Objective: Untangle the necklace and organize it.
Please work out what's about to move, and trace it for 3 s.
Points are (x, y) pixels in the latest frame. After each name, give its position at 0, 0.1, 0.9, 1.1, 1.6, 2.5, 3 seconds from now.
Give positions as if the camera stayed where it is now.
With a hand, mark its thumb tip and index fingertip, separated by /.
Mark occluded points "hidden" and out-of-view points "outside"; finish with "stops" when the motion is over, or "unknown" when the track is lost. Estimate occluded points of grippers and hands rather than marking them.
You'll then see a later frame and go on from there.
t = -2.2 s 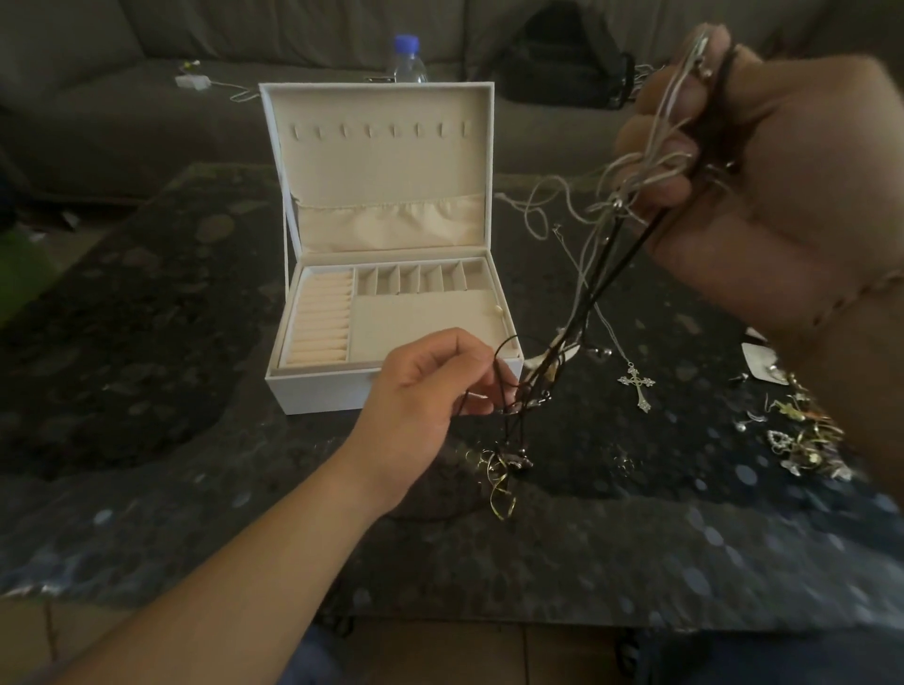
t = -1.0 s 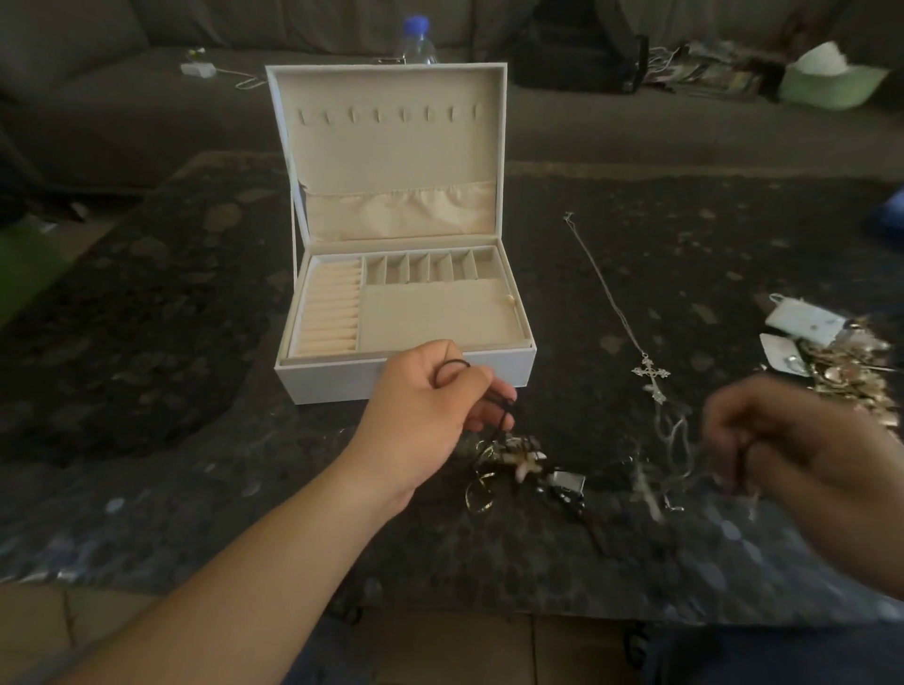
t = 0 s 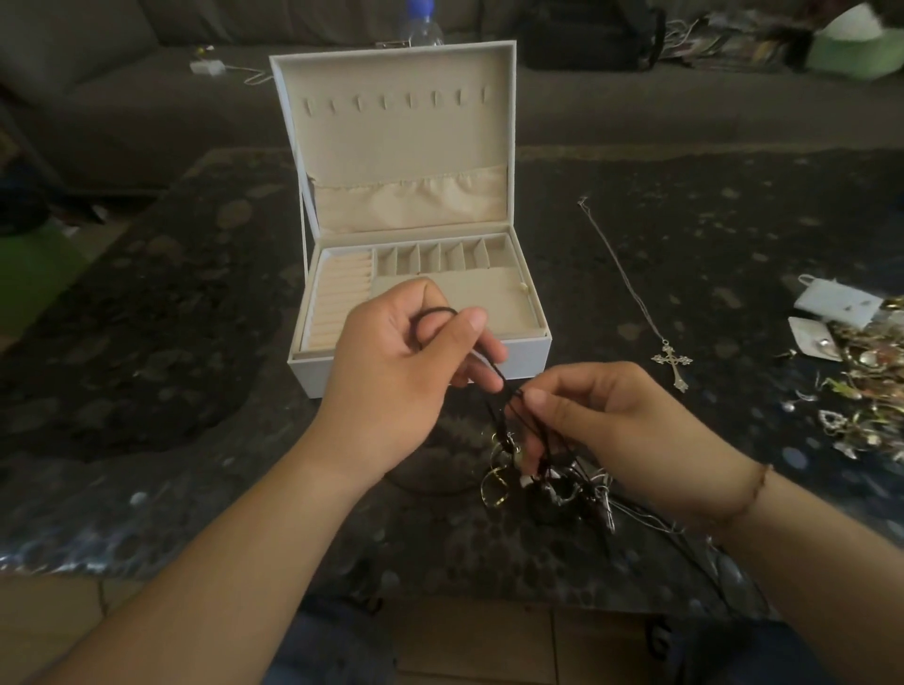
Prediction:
tangled bunch of necklaces: (548, 473) (546, 479) (504, 456) (491, 446) (498, 456) (540, 466) (522, 467)
left hand: (472, 312)/(433, 353) (466, 296)/(431, 345) (468, 275)/(449, 324) (461, 267)/(451, 318) (419, 334)/(398, 336) (508, 421)/(506, 444) (509, 419)/(506, 445)
right hand: (524, 394)/(511, 421) (526, 387)/(512, 411) (522, 418)/(492, 372) (479, 437)/(458, 404) (502, 424)/(485, 421) (535, 394)/(526, 386) (506, 436)/(517, 433)

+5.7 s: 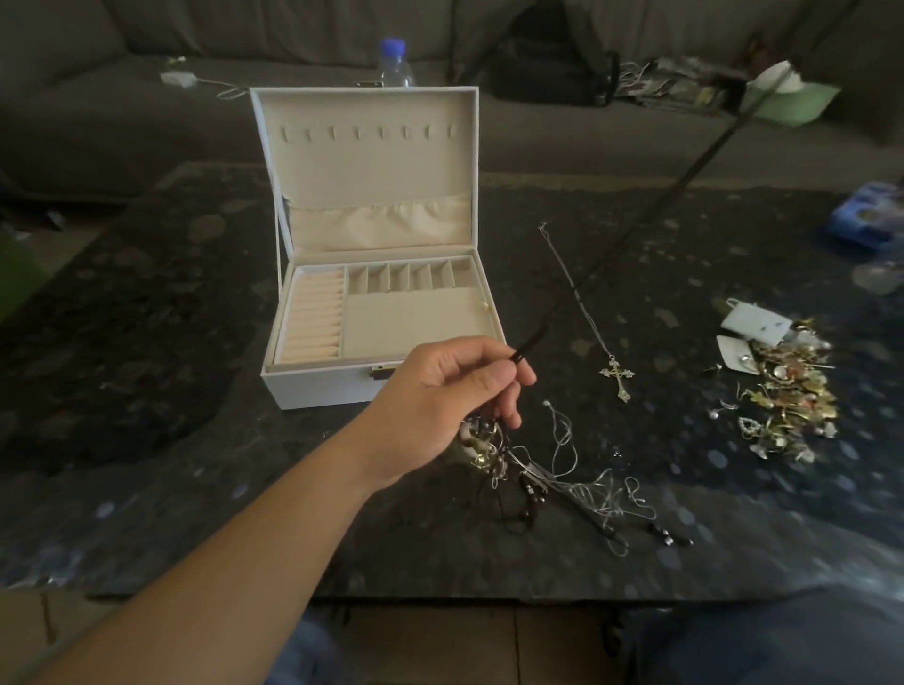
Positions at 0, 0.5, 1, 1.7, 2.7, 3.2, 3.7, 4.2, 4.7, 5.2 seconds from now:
tangled bunch of necklaces: hidden hidden hidden (452, 459) (474, 471) (477, 434) (472, 432) (464, 439) (483, 448) (481, 449)

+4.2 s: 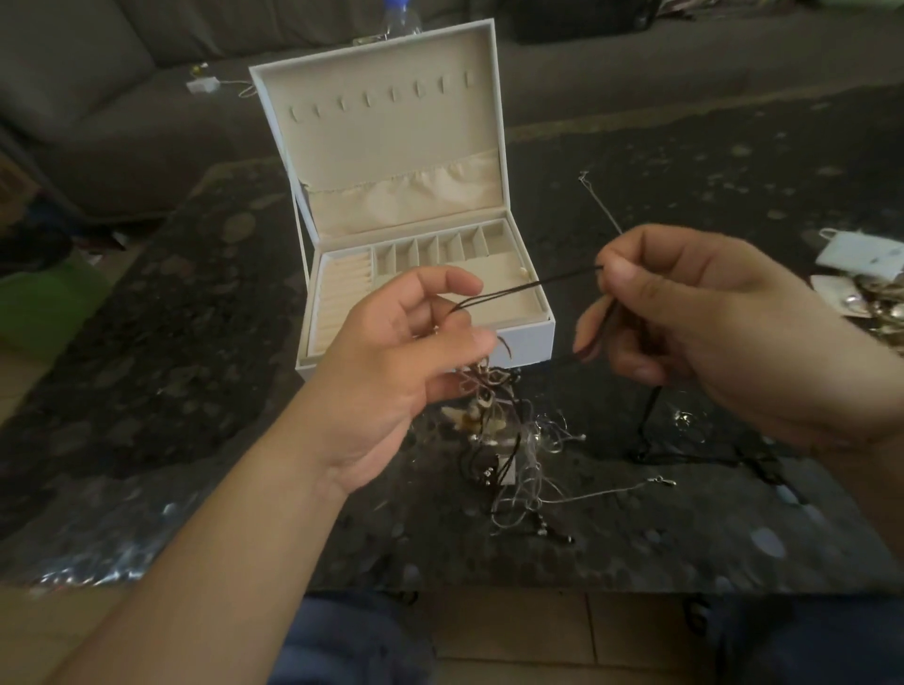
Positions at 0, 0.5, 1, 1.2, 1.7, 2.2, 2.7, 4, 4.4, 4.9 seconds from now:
tangled bunch of necklaces: (508, 424) (532, 433) (529, 436) (528, 434) (527, 419) (528, 414) (529, 414) (550, 415) (555, 416) (563, 422)
left hand: (500, 352)/(494, 298) (514, 414)/(533, 300) (518, 415)/(532, 295) (519, 410)/(528, 293) (516, 380)/(529, 280) (509, 375)/(529, 285) (510, 372)/(530, 285) (545, 386)/(551, 317) (528, 363)/(540, 325) (541, 353)/(529, 358)
right hand: (600, 262)/(606, 299) (611, 255)/(610, 288) (547, 424)/(540, 407) (537, 395)/(546, 409) (541, 398)/(542, 395) (536, 377)/(536, 384) (528, 380)/(549, 381) (555, 353)/(560, 361) (552, 358)/(554, 367) (559, 358)/(571, 381)

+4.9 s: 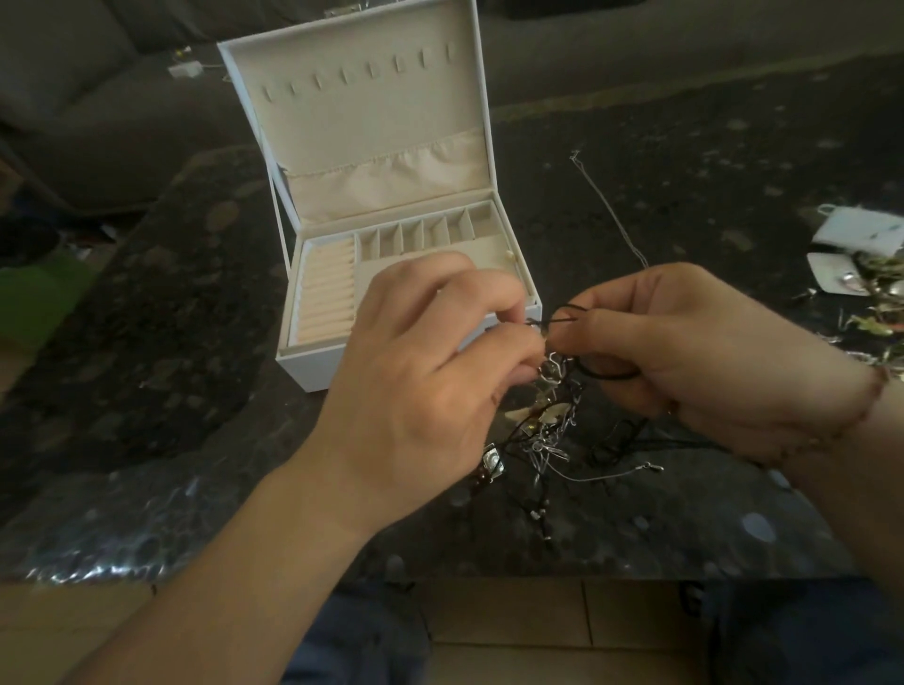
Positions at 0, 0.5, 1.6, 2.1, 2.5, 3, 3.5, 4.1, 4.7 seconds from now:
tangled bunch of necklaces: (544, 410) (553, 405) (519, 397) (528, 405) (520, 398) (489, 398) (495, 433) (438, 481) (415, 488)
left hand: (520, 339)/(509, 344) (495, 347)/(504, 344) (404, 279)/(422, 319) (497, 410)/(499, 372) (481, 348)/(483, 352) (404, 334)/(417, 349) (438, 313)/(450, 323) (447, 406)/(485, 364) (372, 406)/(411, 418)
right hand: (539, 343)/(551, 366) (562, 362)/(593, 373) (570, 278)/(561, 303) (586, 264)/(574, 285) (586, 276)/(568, 285) (580, 365)/(541, 314) (569, 314)/(557, 297) (595, 327)/(577, 326) (456, 486)/(445, 471)

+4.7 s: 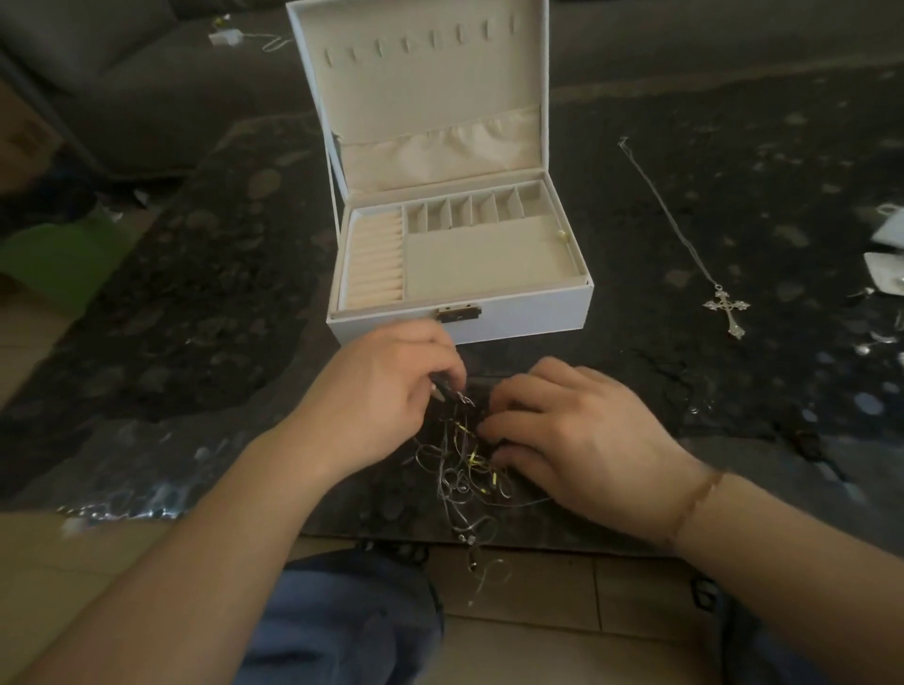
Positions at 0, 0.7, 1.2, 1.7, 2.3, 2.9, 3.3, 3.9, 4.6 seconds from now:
tangled bunch of necklaces: (459, 455) (481, 413) (499, 396) (491, 409) (513, 406) (493, 403) (481, 379) (475, 381) (492, 373)
left hand: (419, 373)/(458, 387) (408, 378)/(439, 406) (416, 379)/(442, 381) (411, 377)/(423, 394) (523, 428)/(500, 411) (471, 374)/(458, 384) (462, 330)/(459, 339) (436, 295)/(448, 306) (463, 280)/(480, 296)
right hand: (502, 455)/(488, 441) (772, 210)/(752, 219) unknown

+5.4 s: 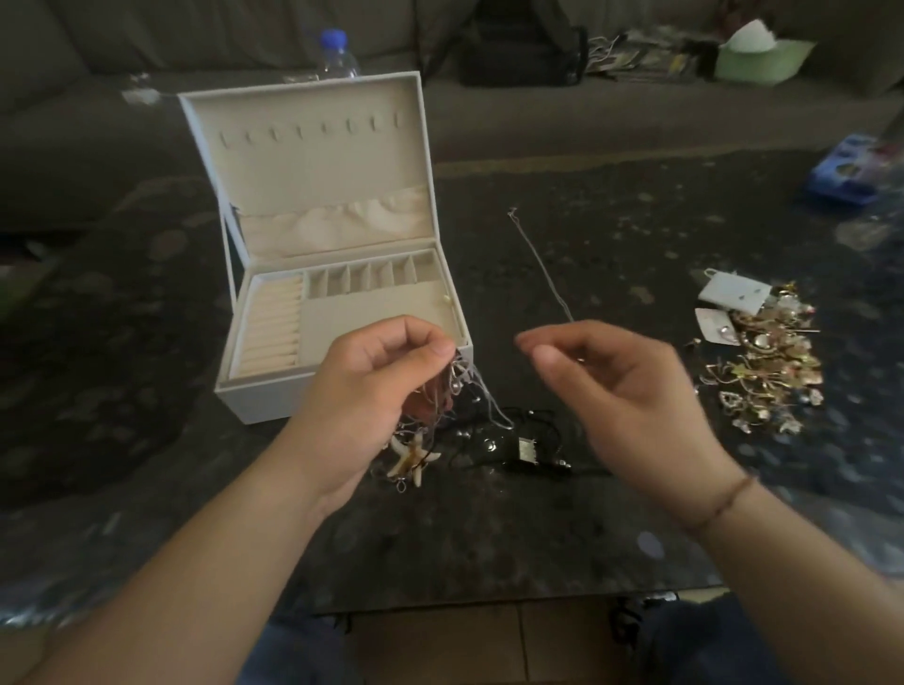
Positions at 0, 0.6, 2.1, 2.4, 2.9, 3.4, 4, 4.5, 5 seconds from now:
tangled bunch of necklaces: (438, 424) (409, 420) (431, 465) (426, 461) (438, 466) (446, 460) (432, 464) (432, 457) (425, 458)
left hand: (457, 350)/(467, 364) (408, 343)/(417, 355) (410, 457)/(407, 448) (420, 451)/(424, 428) (410, 434)/(407, 416) (437, 447)/(433, 439) (352, 409)/(361, 398) (391, 413)/(405, 419) (352, 366)/(373, 375)
right hand: (531, 348)/(521, 349) (468, 375)/(462, 384) (436, 472)/(459, 487) (416, 468)/(444, 469) (448, 428)/(444, 437) (467, 427)/(455, 415) (429, 464)/(434, 451) (435, 436)/(440, 441) (444, 480)/(461, 485)

